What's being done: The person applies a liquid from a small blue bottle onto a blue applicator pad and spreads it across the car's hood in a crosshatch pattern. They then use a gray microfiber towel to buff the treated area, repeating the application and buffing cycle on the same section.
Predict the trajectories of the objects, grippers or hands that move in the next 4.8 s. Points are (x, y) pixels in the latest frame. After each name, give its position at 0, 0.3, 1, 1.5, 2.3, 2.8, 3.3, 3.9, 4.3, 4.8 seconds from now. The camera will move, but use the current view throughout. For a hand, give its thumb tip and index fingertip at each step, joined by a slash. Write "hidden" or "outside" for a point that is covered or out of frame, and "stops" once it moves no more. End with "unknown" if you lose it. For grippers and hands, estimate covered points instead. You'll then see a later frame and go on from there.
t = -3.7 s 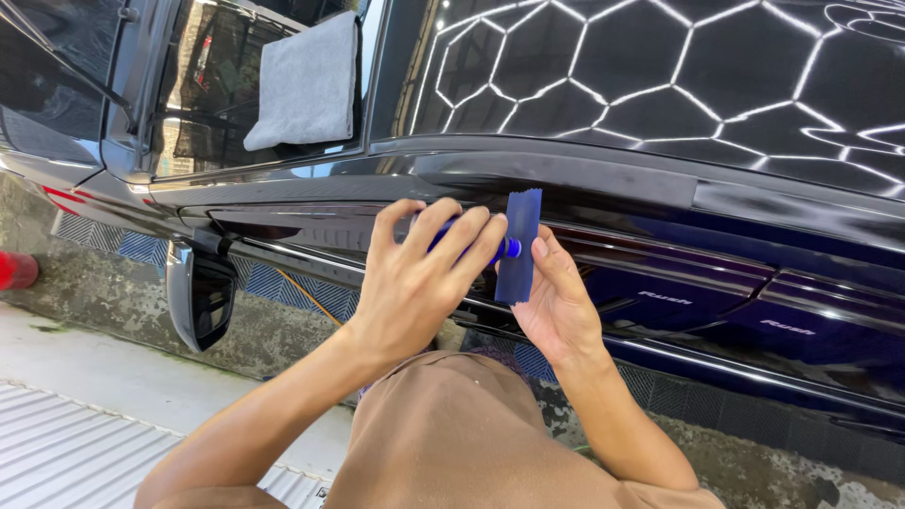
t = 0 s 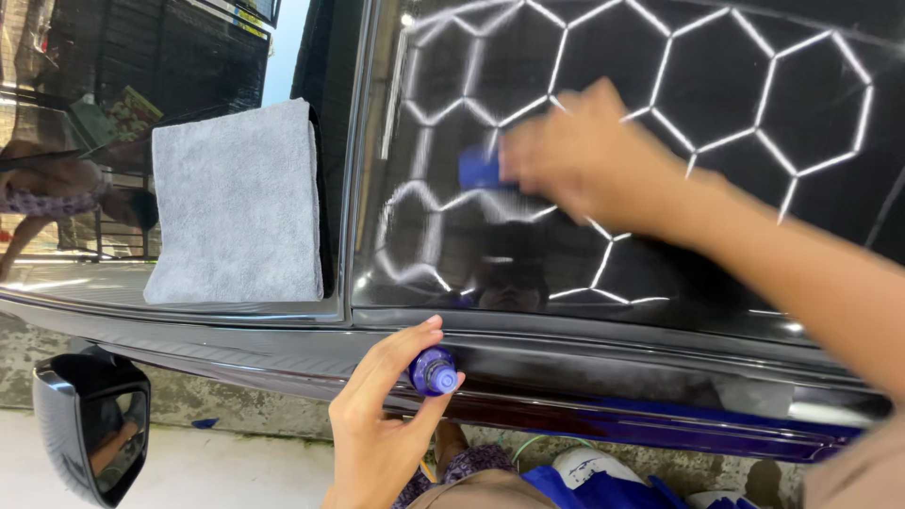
small blue bottle: (433, 372) (448, 337) (486, 311) (504, 296) (487, 296) (463, 275) (393, 313) (420, 374) (241, 477) (115, 475)
blue applicator pad: (488, 168) (548, 89) outside (687, 21) outside (817, 280) (769, 300) (707, 324) (442, 304) (332, 153)
left hand: (455, 376)/(435, 329) (470, 350)/(447, 291) (511, 323)/(493, 262) (528, 312)/(512, 251) (514, 308)/(497, 254) (490, 290)/(475, 237) (430, 323)/(406, 267) (455, 384)/(435, 323) (296, 470)/(246, 419) (172, 464)/(110, 420)
right hand: (531, 184)/(516, 181) (571, 51)/(567, 59) outside (741, 37)/(716, 30) outside (878, 270)/(849, 263) unknown

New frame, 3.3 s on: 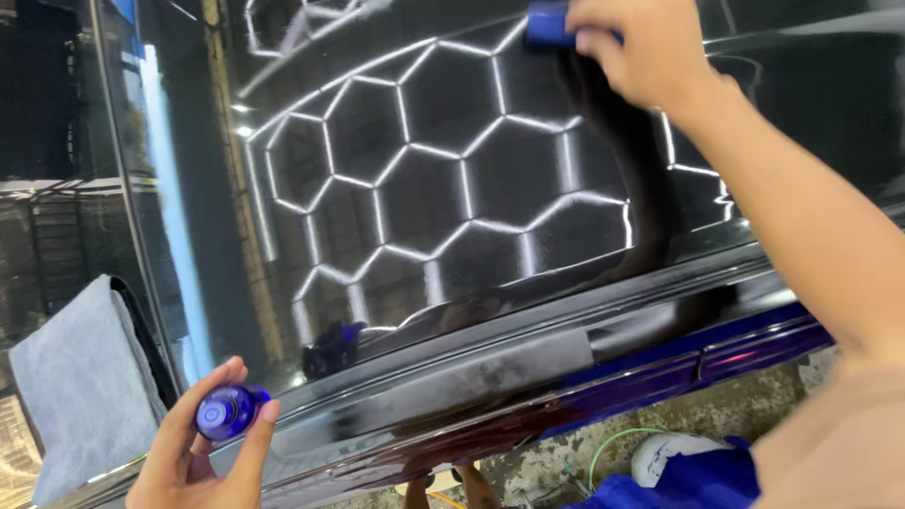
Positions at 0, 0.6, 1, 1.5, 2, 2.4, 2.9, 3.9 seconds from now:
small blue bottle: (228, 413) (235, 462) outside outside outside (131, 476) (146, 494) outside
blue applicator pad: (558, 269) (508, 313) (279, 385) (161, 296) (134, 53) outside (215, 5) (193, 113)
left hand: (272, 406)/(229, 369) (278, 457)/(235, 414) outside outside outside (171, 454)/(133, 443) (184, 474)/(137, 461) outside/(110, 505)

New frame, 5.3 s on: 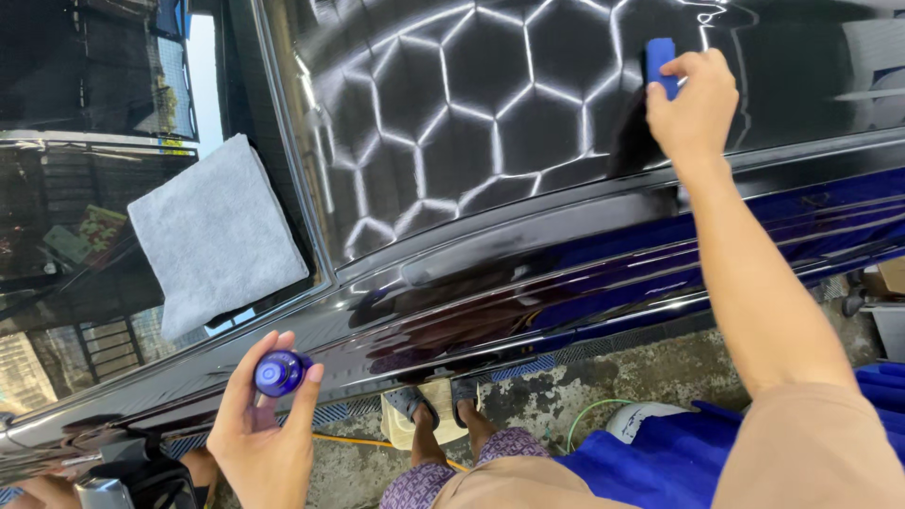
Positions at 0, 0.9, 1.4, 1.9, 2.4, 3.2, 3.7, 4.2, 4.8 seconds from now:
small blue bottle: (280, 373) (304, 382) (306, 395) (419, 321) (416, 283) (270, 333) (258, 328) (254, 330) (279, 303)
blue applicator pad: (660, 69) (596, 122) (331, 219) (715, 117) outside outside (337, 232) outside outside
left hand: (318, 371)/(274, 335) (338, 377)/(296, 340) (342, 388)/(296, 353) (449, 323)/(415, 281) (444, 286)/(408, 244) (305, 322)/(253, 300) (289, 319)/(242, 296) (289, 322)/(239, 299) (311, 297)/(265, 272)
right hand: (639, 81)/(651, 70) (586, 143)/(599, 125) (352, 238)/(351, 229) (702, 132)/(718, 120) (678, 7)/outside outside (366, 220)/(353, 220) outside (407, 19)/(396, 12)

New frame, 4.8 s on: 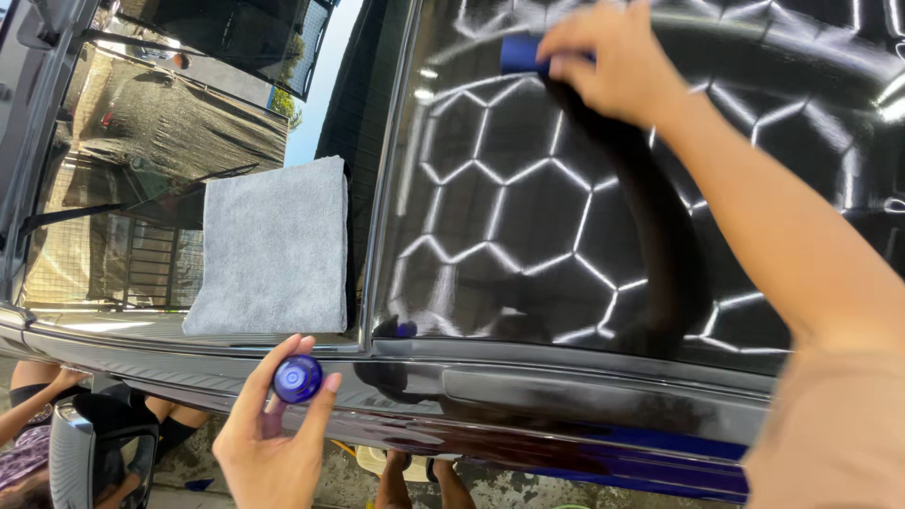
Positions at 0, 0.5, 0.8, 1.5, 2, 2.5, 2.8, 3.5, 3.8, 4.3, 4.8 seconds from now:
small blue bottle: (297, 379) (350, 345) (366, 355) (472, 331) (441, 318) (352, 345) (422, 298) (269, 361) (213, 403) (127, 473) outside
blue applicator pad: (532, 55) (608, 341) (666, 80) (787, 52) (799, 344) (844, 101) (837, 356) (782, 5) outside (389, 62) (350, 339)
left hand: (332, 382)/(296, 339) (383, 348)/(352, 304) (398, 361)/(367, 314) (495, 340)/(477, 292) (467, 330)/(448, 284) (386, 337)/(362, 297) (450, 311)/(428, 271) (308, 363)/(268, 326) (258, 397)/(208, 363) (180, 462)/(114, 432) outside/(128, 477)
right hand: (554, 108)/(545, 98) (653, 329)/(626, 324) (684, 99)/(683, 93) (809, 73)/(801, 61) (845, 341)/(826, 333) (852, 141)/(858, 134) (874, 368)/(862, 352) (770, 30)/(784, 17) (536, 2)/outside (408, 77)/(398, 68) (381, 352)/(367, 345)

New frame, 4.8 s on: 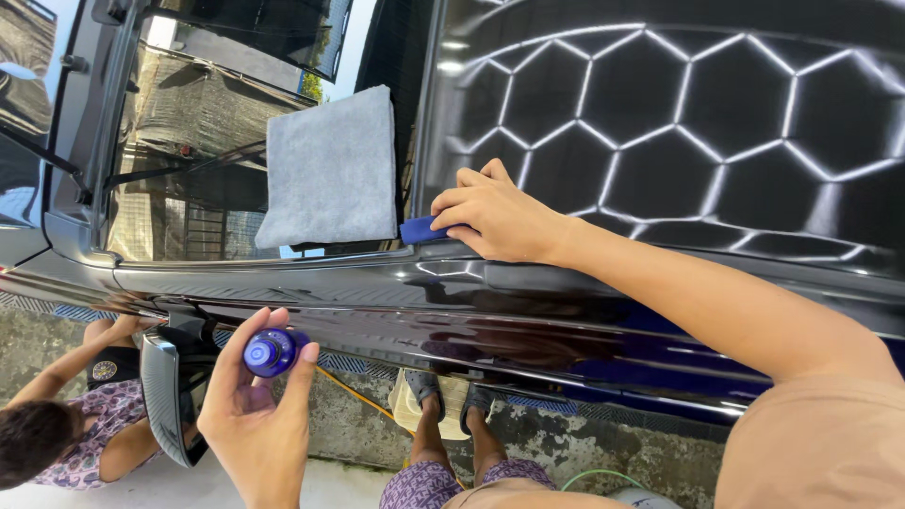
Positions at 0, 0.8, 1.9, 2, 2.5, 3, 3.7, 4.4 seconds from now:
small blue bottle: (273, 352) (423, 335) (257, 308) (253, 297) (322, 239) (443, 204) (570, 188) (590, 150)
blue applicator pad: (426, 229) outside outside outside (565, 49) (611, 204) (731, 198) (757, 185)
left hand: (311, 349)/(265, 310) (457, 337)/(425, 289) (293, 304)/(246, 267) (291, 297)/(248, 264) (354, 247)/(317, 208) (472, 216)/(448, 172) (594, 204)/(579, 154) (615, 161)/(595, 108)
right hand: (453, 240)/(440, 235) outside outside outside (598, 63)/(584, 61) (648, 190)/(624, 187) (775, 191)/(743, 183) (801, 174)/(780, 160)

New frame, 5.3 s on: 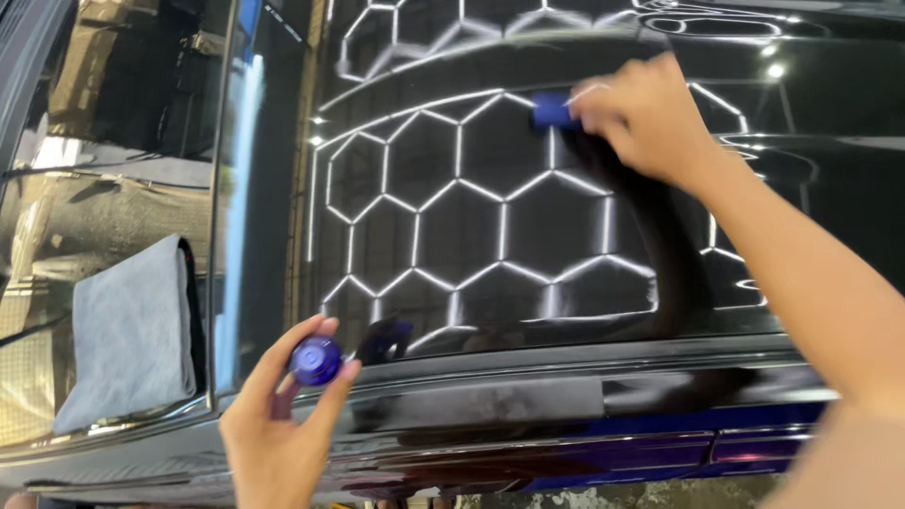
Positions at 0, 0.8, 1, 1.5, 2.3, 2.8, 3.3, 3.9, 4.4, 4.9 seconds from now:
small blue bottle: (317, 361) (281, 362) (246, 386) (137, 424) (148, 424) (83, 479) (107, 484) outside outside outside
blue applicator pad: (561, 110) (623, 126) (651, 17) (272, 36) (611, 41) (221, 134) (576, 106) (355, 168) (354, 198) (532, 226)
left hand: (350, 367)/(318, 317) (317, 370)/(282, 322) (287, 383)/(244, 338) (182, 418)/(133, 380) (187, 427)/(149, 383) (131, 472)/(84, 432) (149, 485)/(110, 441) outside/(99, 477) outside/(150, 469) outside/(150, 478)
right hand: (601, 121)/(588, 121) (651, 146)/(645, 139) (642, 40)/(645, 26) (285, 59)/(286, 51) (603, 73)/(605, 54) (250, 153)/(253, 149) (570, 138)/(577, 126) (374, 200)/(379, 189) (369, 232)/(373, 223) (531, 254)/(539, 243)

